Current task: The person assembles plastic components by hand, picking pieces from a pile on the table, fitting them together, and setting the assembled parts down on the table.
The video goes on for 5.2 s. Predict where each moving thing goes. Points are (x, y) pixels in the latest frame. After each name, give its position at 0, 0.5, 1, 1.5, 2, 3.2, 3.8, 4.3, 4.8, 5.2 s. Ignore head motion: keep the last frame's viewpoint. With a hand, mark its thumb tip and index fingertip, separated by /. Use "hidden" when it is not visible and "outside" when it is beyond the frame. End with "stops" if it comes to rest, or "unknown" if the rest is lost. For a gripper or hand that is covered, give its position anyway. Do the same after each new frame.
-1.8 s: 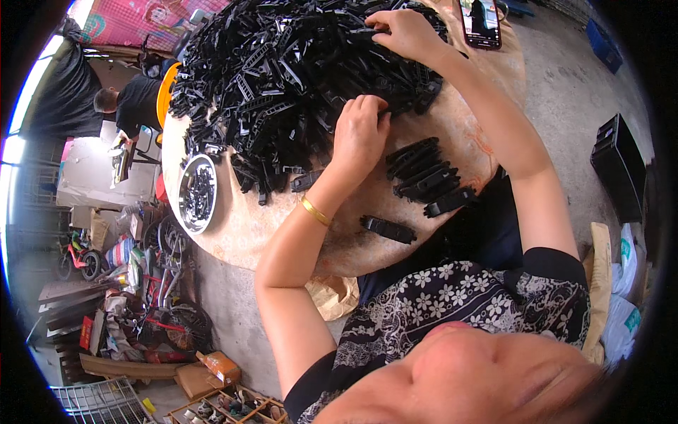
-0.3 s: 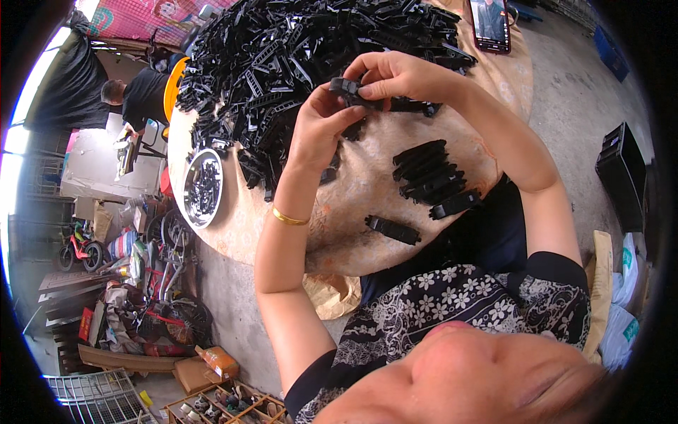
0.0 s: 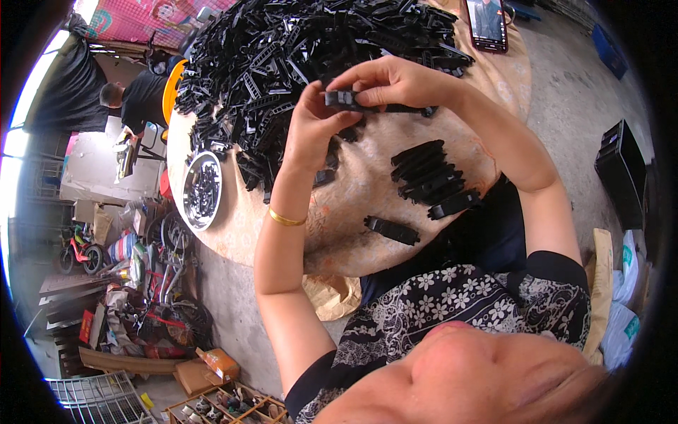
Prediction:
black plastic clip shell: (343, 100) (338, 91) (345, 87) (417, 152) hidden hidden hidden hidden hidden hidden
black plastic clip shell: hidden hidden hidden hidden (392, 34) (354, 70) (363, 82) (389, 154) stops
left hand: (356, 113)/(342, 87) (347, 99)/(336, 83) (347, 96)/(332, 77) (415, 146)/(417, 134) (390, 111)/(388, 97) (338, 78)/(337, 71) (361, 95)/(349, 77) (408, 115)/(408, 100) (377, 88)/(376, 76) (331, 76)/(345, 69)
right hand: (358, 104)/(333, 93) (356, 98)/(342, 82) (366, 101)/(355, 79) (393, 31)/(387, 24) (388, 36)/(379, 20) (358, 83)/(348, 63) (377, 92)/(360, 60) (392, 20)/outside (389, 24)/(387, 13) (374, 63)/(368, 53)

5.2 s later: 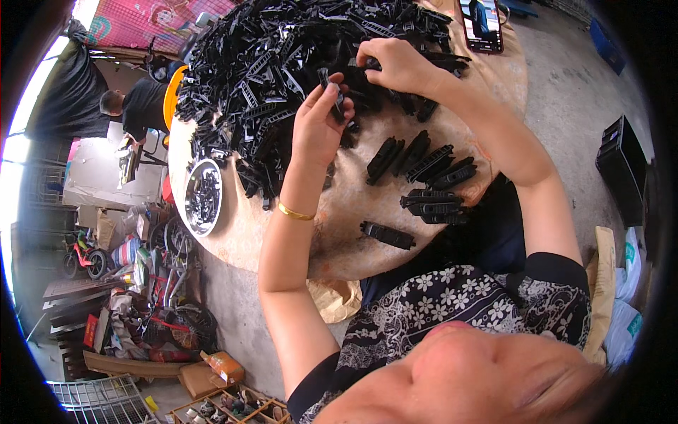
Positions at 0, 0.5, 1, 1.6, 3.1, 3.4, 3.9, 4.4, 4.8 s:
black plastic clip shell: (371, 66) (334, 81) (333, 89) (342, 84) (422, 132) stops
black plastic clip shell: hidden hidden hidden hidden (342, 90) (346, 91) (341, 93) (390, 141) (402, 187)
black plastic clip insert: hidden hidden hidden hidden hidden hidden hidden (433, 106) (359, 110)
left hand: (326, 83)/(339, 76) (326, 85)/(328, 73) (341, 90)/(328, 78) (346, 91)/(332, 76) (340, 98)/(329, 86) (333, 95)/(326, 86) (344, 102)/(329, 84) (391, 144)/(384, 131) (365, 114)/(359, 101)
right hand: (369, 68)/(363, 59) (351, 92)/(336, 70) (355, 94)/(332, 72) (360, 88)/(355, 81) (355, 98)/(346, 76) (357, 100)/(351, 79) (365, 99)/(356, 84) (449, 103)/(434, 95) (381, 118)/(363, 105)

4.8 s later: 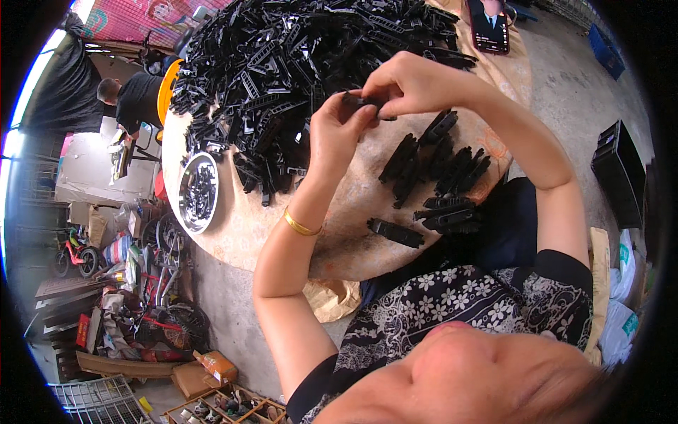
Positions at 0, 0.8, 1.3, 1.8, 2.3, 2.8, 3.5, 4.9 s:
black plastic clip shell: hidden (359, 57) (345, 95) (360, 88) (420, 154) hidden hidden hidden
black plastic clip insert: (366, 104) (341, 89) (343, 99) (360, 91) (420, 156) hidden hidden hidden
black plastic clip shell: hidden hidden hidden hidden hidden (361, 61) (355, 88) hidden
left hand: (372, 108)/(365, 95) (339, 91)/(334, 78) (358, 97)/(349, 83) (364, 100)/(350, 76) (413, 163)/(418, 143) (354, 102)/(333, 103) (355, 101)/(346, 82) (323, 126)/(339, 112)
right hand: (388, 113)/(370, 99) (379, 58)/(361, 49) (364, 93)/(350, 87) (377, 106)/(356, 78) (360, 77)/(357, 60) (372, 72)/(364, 63) (360, 91)/(350, 80) (370, 78)/(361, 49)

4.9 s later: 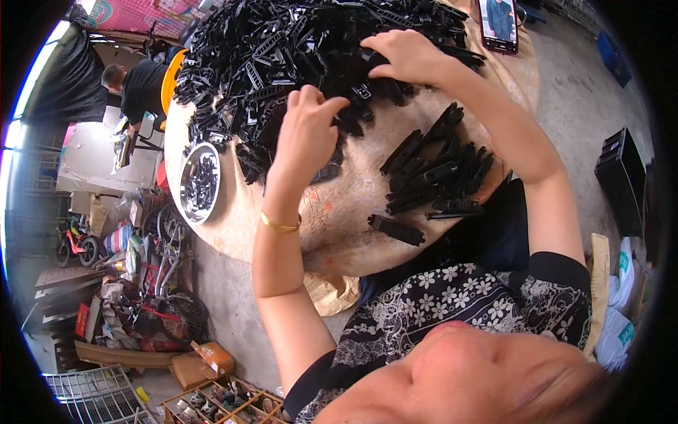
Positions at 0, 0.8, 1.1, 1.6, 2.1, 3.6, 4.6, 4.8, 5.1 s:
black plastic clip shell: hidden (375, 41) (352, 96) (362, 83) (369, 86) hidden hidden hidden hidden
black plastic clip shell: hidden hidden hidden hidden hidden hidden (373, 36) (353, 82) (358, 94)
black plastic clip insert: hidden hidden hidden hidden hidden hidden (356, 77) (360, 93) (351, 87)
left hand: (326, 120)/(343, 106) (318, 80)/(329, 69) (329, 82)/(345, 78) (353, 97)/(345, 79) (358, 102)/(352, 77) (397, 111)/(412, 94) (364, 92)/(354, 79) (356, 99)/(355, 79) (337, 94)/(343, 78)
right hand: (375, 73)/(366, 43) (383, 35)/(372, 13) (363, 92)/(349, 77) (365, 81)/(351, 56) (379, 102)/(361, 74) (376, 14)/(373, 6) (377, 12)/outside (354, 71)/(342, 51) (367, 103)/(336, 77)

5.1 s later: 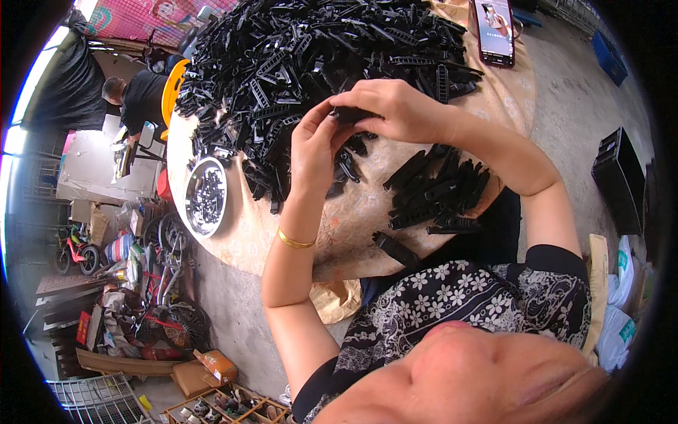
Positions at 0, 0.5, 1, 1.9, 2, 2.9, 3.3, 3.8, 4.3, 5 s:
black plastic clip shell: (354, 113) (351, 99) (334, 110) (345, 124) (345, 132) (389, 176) stops
black plastic clip insert: (348, 106) (332, 97) (333, 114) (346, 126) (345, 135) hidden hidden hidden hidden hidden
black plastic clip shell: hidden hidden hidden hidden hidden hidden hidden (360, 84) (347, 133) (354, 133)
left hand: (335, 114)/(340, 97) (352, 121)/(337, 93) (338, 116)/(330, 94) (342, 135)/(331, 111) (345, 148)/(331, 120) (318, 199)/(325, 181) (342, 119)/(334, 111) (349, 144)/(331, 120) (325, 123)/(338, 126) (356, 147)/(348, 125)
right hand: (363, 122)/(335, 99) (357, 100)/(347, 84) (350, 104)/(348, 95) (352, 139)/(343, 114) (360, 143)/(349, 123) (381, 170)/(365, 147) (358, 123)/(339, 105) (362, 94)/(351, 77) (364, 133)/(346, 120) (371, 145)/(359, 122)

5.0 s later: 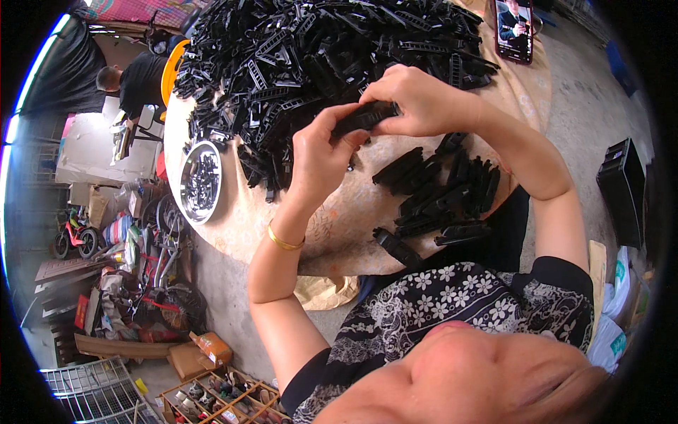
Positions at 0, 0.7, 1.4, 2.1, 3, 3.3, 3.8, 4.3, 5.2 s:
black plastic clip shell: (363, 118) (398, 168) (398, 168) (398, 168) (398, 168) (398, 168) (398, 168) hidden hidden
black plastic clip shell: hidden hidden (375, 73) (363, 107) (363, 119) (362, 122) (370, 129) (396, 149) (402, 168)
left hand: (363, 132)/(356, 107) (388, 175)/(396, 149) (345, 128)/(355, 108) (351, 129)/(352, 97) (342, 115)/(351, 111) (365, 134)/(348, 104) (369, 143)/(360, 117) (392, 169)/(390, 136) (359, 135)/(379, 112)
right hand: (379, 131)/(368, 105) outside (384, 78)/(367, 63) (371, 111)/(360, 92) (374, 130)/(362, 106) (373, 129)/(362, 107) (388, 143)/(366, 112) (380, 107)/(370, 95) (380, 84)/(374, 69)

